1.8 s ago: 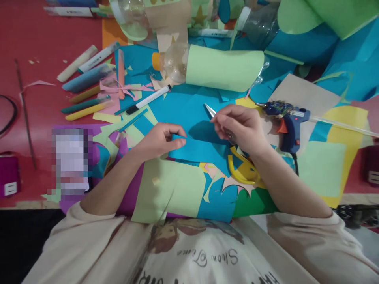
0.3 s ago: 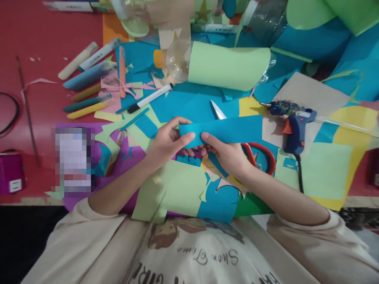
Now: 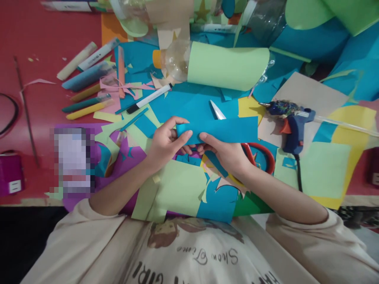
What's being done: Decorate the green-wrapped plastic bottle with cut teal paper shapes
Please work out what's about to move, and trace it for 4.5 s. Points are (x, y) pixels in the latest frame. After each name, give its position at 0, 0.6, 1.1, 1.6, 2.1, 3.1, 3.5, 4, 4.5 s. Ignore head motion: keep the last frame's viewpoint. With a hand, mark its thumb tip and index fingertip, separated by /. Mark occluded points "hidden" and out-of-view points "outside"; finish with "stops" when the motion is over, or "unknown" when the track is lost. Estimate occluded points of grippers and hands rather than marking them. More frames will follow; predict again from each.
teal paper strip: (217, 132) (217, 130) (217, 131) (218, 131) (222, 131) (221, 131) (226, 129) stops
left hand: (196, 133)/(188, 127) (196, 133)/(189, 127) (194, 132)/(190, 125) (194, 134)/(191, 126) (193, 129)/(185, 127) (187, 125)/(177, 134) (189, 131)/(180, 140) (190, 132)/(181, 139) (189, 134)/(181, 142)
right hand: (197, 132)/(201, 143) (196, 133)/(202, 146) (196, 132)/(202, 145) (198, 133)/(203, 140) (203, 129)/(207, 138) (204, 130)/(209, 137) (206, 127)/(211, 135) (208, 126)/(211, 135) (209, 125)/(212, 134)

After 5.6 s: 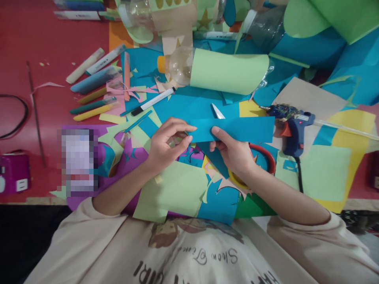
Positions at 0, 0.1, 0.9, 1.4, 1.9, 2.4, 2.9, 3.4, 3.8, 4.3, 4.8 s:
teal paper strip: (231, 129) (230, 129) (232, 128) (231, 128) (228, 130) (213, 117) (218, 116) (208, 126) (193, 119) (189, 125) (188, 125)
scissors with red and yellow handles: (249, 149) (249, 149) (249, 149) (249, 149) (249, 149) (249, 149) (249, 149) (249, 149) (249, 149) (236, 144) (296, 158)
left hand: (192, 137)/(197, 133) (191, 136)/(197, 130) (186, 134)/(186, 102) (96, 130)/(81, 106) (177, 143)/(183, 120) (197, 139)/(193, 121) (199, 149)/(201, 136) (185, 140)/(203, 160) (193, 143)/(198, 142) (192, 151)/(199, 130) (191, 151)/(197, 129)
right hand: (211, 127)/(215, 137) (211, 127)/(215, 137) (213, 126)/(216, 136) (212, 127)/(216, 136) (208, 131)/(213, 148) (214, 125)/(220, 137) (211, 130)/(221, 141) (215, 125)/(218, 134) (233, 148)/(231, 136) (237, 164)/(241, 140) (278, 178)/(281, 154)

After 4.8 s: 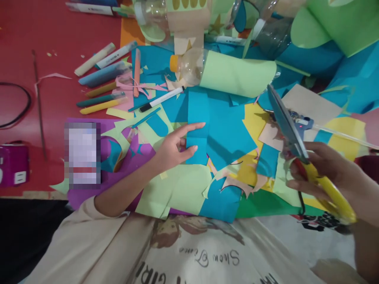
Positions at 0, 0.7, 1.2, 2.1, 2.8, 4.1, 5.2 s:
teal paper strip: (197, 122) (207, 125) (209, 126) (208, 124) (210, 122) (172, 107) (163, 98)
scissors with red and yellow handles: (301, 156) (255, 162) (251, 160) (251, 161) (251, 162) (259, 168) (259, 168)
green-wrapped bottle with orange cap: (227, 73) (227, 73) (227, 73) (227, 73) (227, 73) (227, 73) (254, 136)
small teal paper square: hidden hidden hidden hidden (201, 166) (187, 148) (187, 148)
left hand: (199, 148)/(206, 127) (200, 158)/(215, 133) (200, 159)/(216, 134) (201, 159)/(217, 133) (201, 161)/(219, 136) (168, 117)/(170, 106) (160, 112)/(148, 112)
right hand: (282, 176)/(284, 154) (255, 177)/(250, 155) (257, 167)/(244, 153) (257, 165)/(246, 156) (256, 165)/(243, 157) (266, 130)/(265, 124) (257, 152)/(268, 125)

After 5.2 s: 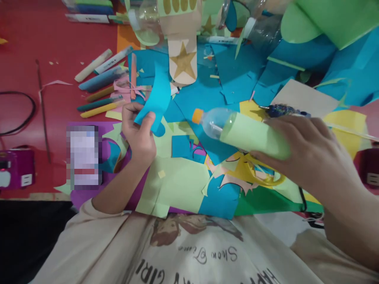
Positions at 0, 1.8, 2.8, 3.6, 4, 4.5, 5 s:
teal paper strip: (158, 99) hidden (182, 141) (178, 148) stops
green-wrapped bottle with orange cap: (248, 133) (256, 139) (245, 149) (237, 151) (238, 150) stops
right hand: (252, 148)/(262, 121) (242, 154)/(258, 128) (234, 162)/(244, 138) (225, 164)/(235, 138) (222, 162)/(227, 137) (205, 158)/(212, 126) (203, 160)/(209, 129)

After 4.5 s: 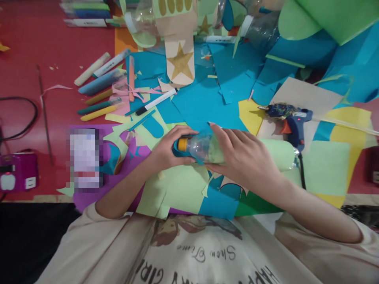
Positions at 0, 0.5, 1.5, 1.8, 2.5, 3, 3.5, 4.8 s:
teal paper strip: (176, 148) (176, 147) (176, 149) (176, 149) (178, 148) (183, 148) (187, 151) (184, 147)
left hand: (198, 165)/(199, 135) (199, 164)/(197, 134) (197, 167)/(199, 135) (199, 167)/(200, 137) (193, 168)/(193, 126) (192, 156)/(184, 146) (190, 151)/(181, 149) (189, 151)/(183, 147)
right hand: (203, 159)/(210, 127) (202, 161)/(207, 130) (196, 162)/(206, 127) (197, 164)/(205, 136) (200, 159)/(211, 132) (204, 157)/(215, 132) stops

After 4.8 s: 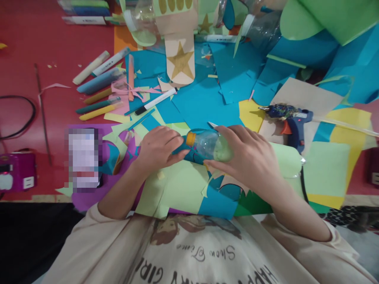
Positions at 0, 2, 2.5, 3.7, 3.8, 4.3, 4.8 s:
teal paper strip: (184, 148) (185, 154) (185, 153) (183, 155) (183, 155) (188, 149) (195, 151)
green-wrapped bottle with orange cap: (244, 151) (242, 161) (242, 161) (240, 164) (240, 165) (247, 160) (249, 157)
left hand: (189, 151)/(183, 147) (188, 141)/(191, 141) (189, 136)/(184, 143) (186, 145)/(186, 149) (186, 146)/(185, 149) (182, 147)/(187, 132) (201, 168)/(200, 126)
right hand: (205, 157)/(215, 130) (207, 170)/(216, 139) (207, 169)/(215, 140) (203, 172)/(210, 144) (203, 172)/(210, 145) (209, 163)/(218, 137) (210, 159)/(224, 133)

